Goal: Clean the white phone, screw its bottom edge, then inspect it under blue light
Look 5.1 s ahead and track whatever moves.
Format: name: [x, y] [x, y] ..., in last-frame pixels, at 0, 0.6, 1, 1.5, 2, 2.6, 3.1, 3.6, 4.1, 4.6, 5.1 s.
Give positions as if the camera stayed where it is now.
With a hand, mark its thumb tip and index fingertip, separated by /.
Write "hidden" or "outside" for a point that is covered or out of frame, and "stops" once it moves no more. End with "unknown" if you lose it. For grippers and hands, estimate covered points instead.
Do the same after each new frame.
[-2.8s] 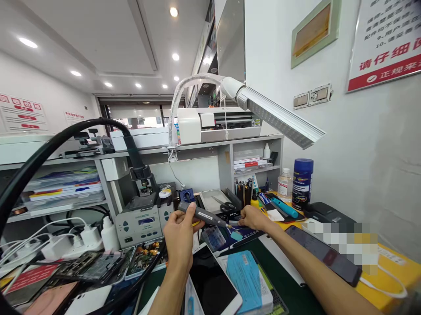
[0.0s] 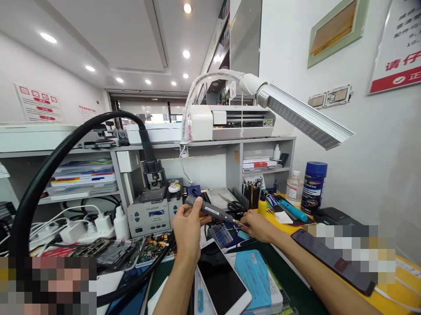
gray pen-style rotary tool: [210, 209] [211, 209] [226, 214] [239, 213] [238, 219] [266, 206] [268, 198] [270, 211] [274, 211] [271, 210] [270, 210]
white smartphone: [221, 279] [221, 279] [221, 279] [221, 279] [220, 273] [214, 247] [208, 246] [205, 258] [207, 258] stops
left hand: [202, 196]/[197, 206] [203, 196]/[199, 207] [224, 204]/[222, 203] [218, 215]/[205, 210] [216, 248]/[201, 246] [208, 227]/[207, 222] [206, 228]/[207, 221] [206, 237]/[207, 237] [207, 237]/[207, 241] stops
right hand: [239, 228]/[237, 223] [240, 210]/[239, 206] [235, 234]/[239, 240] [236, 209]/[234, 223] [229, 219]/[226, 223] [250, 205]/[246, 209] [238, 201]/[239, 210] [230, 211]/[232, 220] stops

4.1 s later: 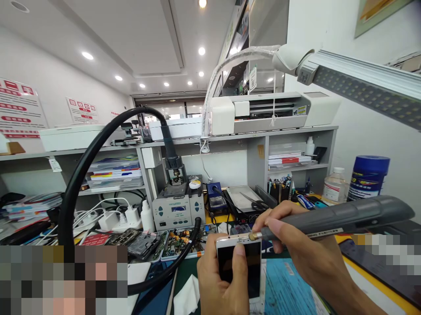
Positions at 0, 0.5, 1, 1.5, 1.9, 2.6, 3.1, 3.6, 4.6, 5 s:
gray pen-style rotary tool: [332, 217] [327, 216] [325, 215] [324, 215] [323, 214] [321, 214] [321, 214] [318, 213] [312, 222] [312, 221]
right hand: [268, 218]/[270, 229] [270, 215]/[271, 228] [270, 214]/[270, 225] [271, 214]/[270, 226] [270, 214]/[270, 227] [269, 213]/[270, 227] [269, 212]/[270, 226] [270, 211]/[270, 225] [257, 224]/[259, 235] [257, 222]/[258, 233]

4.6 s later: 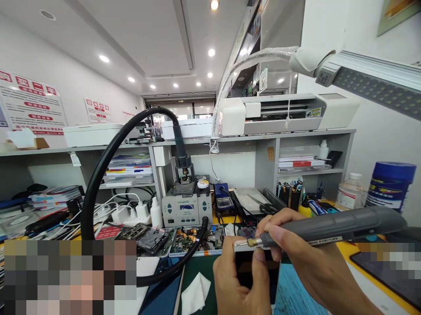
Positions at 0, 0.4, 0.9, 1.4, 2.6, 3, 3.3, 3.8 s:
gray pen-style rotary tool: [330, 227] [330, 227] [329, 225] [329, 225] [317, 227] [321, 226] [325, 225] [325, 224]

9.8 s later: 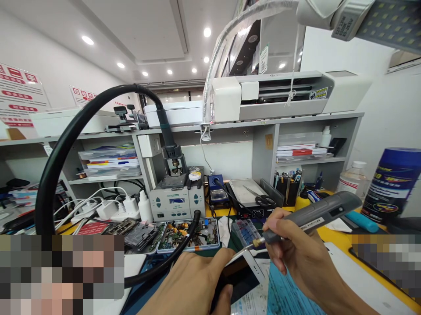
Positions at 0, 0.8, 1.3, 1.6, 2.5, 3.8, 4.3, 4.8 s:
gray pen-style rotary tool: [310, 217] [292, 259] [310, 228] [304, 230] [306, 219] [306, 221] [306, 222] [303, 227]
white smartphone: [230, 283] [225, 281] [232, 274] [232, 274] [234, 275] stops
left hand: [225, 290]/[231, 264] [222, 286]/[223, 277] [223, 264]/[223, 269] [228, 264]/[222, 266] [233, 272]/[230, 271] stops
right hand: [268, 218]/[271, 232] [239, 252]/[233, 228] [264, 223]/[252, 219] [262, 232]/[258, 237] [277, 230]/[281, 236] [274, 232]/[277, 242] [272, 229]/[279, 242] [266, 234]/[269, 245]

